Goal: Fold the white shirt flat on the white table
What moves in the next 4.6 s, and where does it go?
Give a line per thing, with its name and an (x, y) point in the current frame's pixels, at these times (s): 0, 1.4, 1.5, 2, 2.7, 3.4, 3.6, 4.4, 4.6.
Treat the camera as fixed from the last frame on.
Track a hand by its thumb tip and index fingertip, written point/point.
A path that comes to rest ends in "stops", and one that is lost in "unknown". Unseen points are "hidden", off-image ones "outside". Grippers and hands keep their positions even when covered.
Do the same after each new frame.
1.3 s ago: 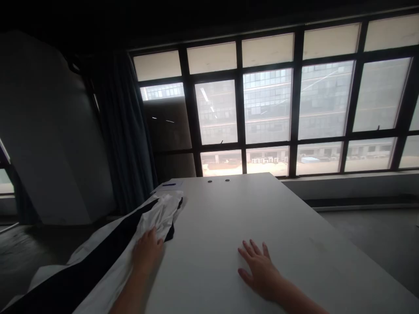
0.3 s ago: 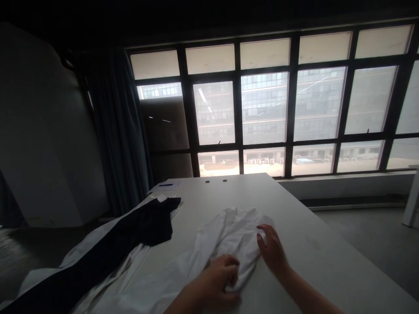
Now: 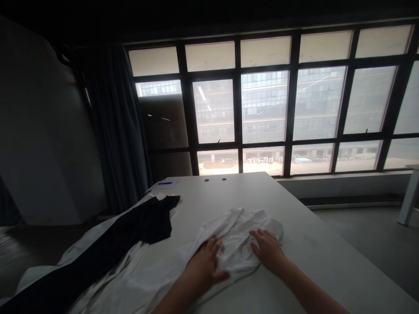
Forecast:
white long-sleeved shirt: (216, 249) (229, 260) (227, 261) (232, 256) (236, 243) (238, 231) (242, 231) (232, 239) (232, 239)
left hand: (225, 280)/(223, 245) (226, 263)/(227, 243) (225, 265)/(223, 241) (215, 255)/(208, 242) (213, 251)/(212, 255) (198, 244)/(202, 244) (199, 254)/(202, 254) (214, 264)/(209, 238) (215, 264)/(208, 239)
right hand: (254, 244)/(251, 236) (251, 276)/(237, 276) (250, 275)/(240, 276) (269, 261)/(254, 251) (265, 235)/(272, 240) (285, 212)/(279, 207) (292, 212)/(287, 208) (267, 234)/(268, 228) (269, 238)/(268, 228)

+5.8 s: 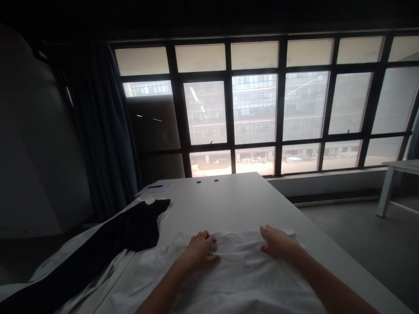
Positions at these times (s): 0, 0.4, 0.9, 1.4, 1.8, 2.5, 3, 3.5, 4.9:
white long-sleeved shirt: (230, 275) (232, 272) (234, 276) (233, 261) (227, 263) (224, 263) (224, 261) (226, 254) (222, 232)
left hand: (215, 259)/(215, 243) (211, 247)/(211, 244) (213, 248)/(212, 245) (189, 228)/(191, 224) (202, 252)/(194, 236) (196, 250)/(194, 239) (193, 267)/(185, 253) (196, 252)/(189, 238) (193, 257)/(191, 244)
right hand: (266, 250)/(263, 239) (262, 224)/(258, 220) (257, 227)/(257, 225) (256, 215)/(256, 204) (244, 251)/(246, 231) (242, 242)/(246, 227) (244, 237)/(246, 223) (240, 266)/(243, 247) (275, 241)/(272, 229)

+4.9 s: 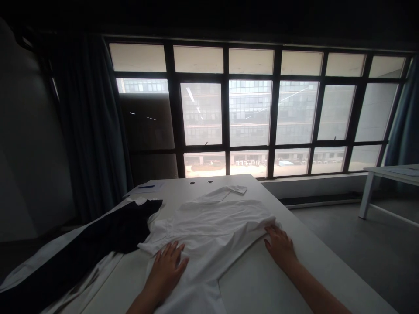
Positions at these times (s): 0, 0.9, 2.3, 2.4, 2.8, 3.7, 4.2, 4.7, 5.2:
left hand: (186, 259)/(184, 245) (204, 280)/(209, 283) (180, 253)/(177, 244) (179, 255)/(176, 246) (183, 248)/(178, 236) (201, 258)/(201, 240) unknown
right hand: (268, 241)/(265, 230) (275, 219)/(277, 221) (251, 244)/(251, 230) (251, 241)/(252, 228) (255, 232)/(255, 223) (230, 247)/(231, 233) (234, 246)/(235, 233) (224, 293)/(222, 282) (241, 243)/(245, 238)

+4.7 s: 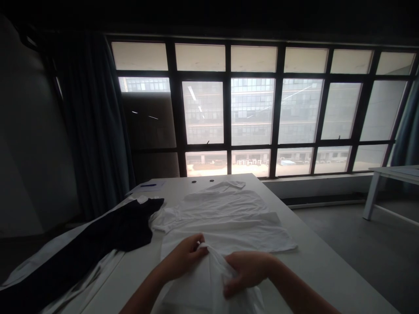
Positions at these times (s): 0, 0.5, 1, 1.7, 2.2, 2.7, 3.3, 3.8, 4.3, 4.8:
white long-sleeved shirt: (223, 229) (221, 229) (221, 242) (222, 243) (227, 264) (226, 260) (222, 262) (220, 263) (221, 261) (223, 246)
left hand: (208, 247)/(204, 251) (196, 241)/(189, 250) (190, 253)/(180, 271) (186, 254)/(184, 237) (177, 293)/(173, 291) (217, 251)/(215, 234) (183, 243)/(179, 230) (182, 242)/(179, 230) (185, 267)/(180, 256) (196, 273)/(188, 245)
right hand: (225, 295)/(224, 283) (243, 244)/(246, 238) (241, 252)/(252, 263) (262, 241)/(265, 228) (288, 275)/(291, 272) (220, 244)/(220, 231) (241, 229)/(241, 220) (244, 221)/(246, 215) (257, 265)/(253, 254) (248, 261)/(250, 243)

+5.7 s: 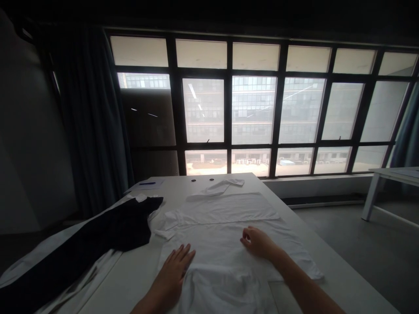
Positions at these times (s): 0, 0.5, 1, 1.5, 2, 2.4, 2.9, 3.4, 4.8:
white long-sleeved shirt: (227, 233) (225, 234) (225, 236) (227, 237) (228, 237) (227, 237) (227, 244) (228, 248) (226, 247)
left hand: (190, 273)/(195, 252) (193, 262)/(195, 276) (192, 269)/(187, 270) (183, 259)/(182, 259) (213, 298)/(226, 283) (220, 287)/(224, 278) (228, 308)/(221, 306) outside/(236, 304) (169, 288)/(172, 275)
right hand: (243, 242)/(244, 241) (239, 290)/(239, 281) (266, 207)/(258, 198) (270, 218)/(265, 206) (255, 230)/(261, 222) (252, 235)/(248, 226) (263, 213)/(263, 214) (255, 232)/(259, 211) (247, 216)/(249, 208)

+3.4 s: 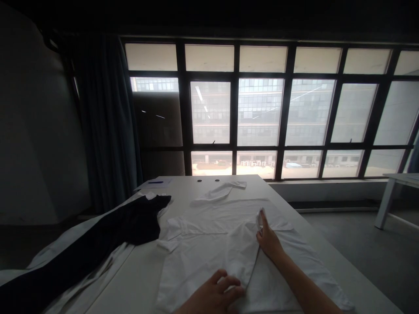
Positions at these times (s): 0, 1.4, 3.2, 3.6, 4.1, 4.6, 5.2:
white long-sleeved shirt: (234, 246) (232, 245) (233, 256) stops
left hand: (240, 308)/(243, 299) (179, 280)/(182, 269) unknown
right hand: (260, 232)/(265, 212) (252, 217)/(254, 209) (256, 224)/(253, 217) (258, 220)/(253, 206) (251, 226)/(255, 216) (227, 244)/(229, 229) (227, 241)/(229, 228)

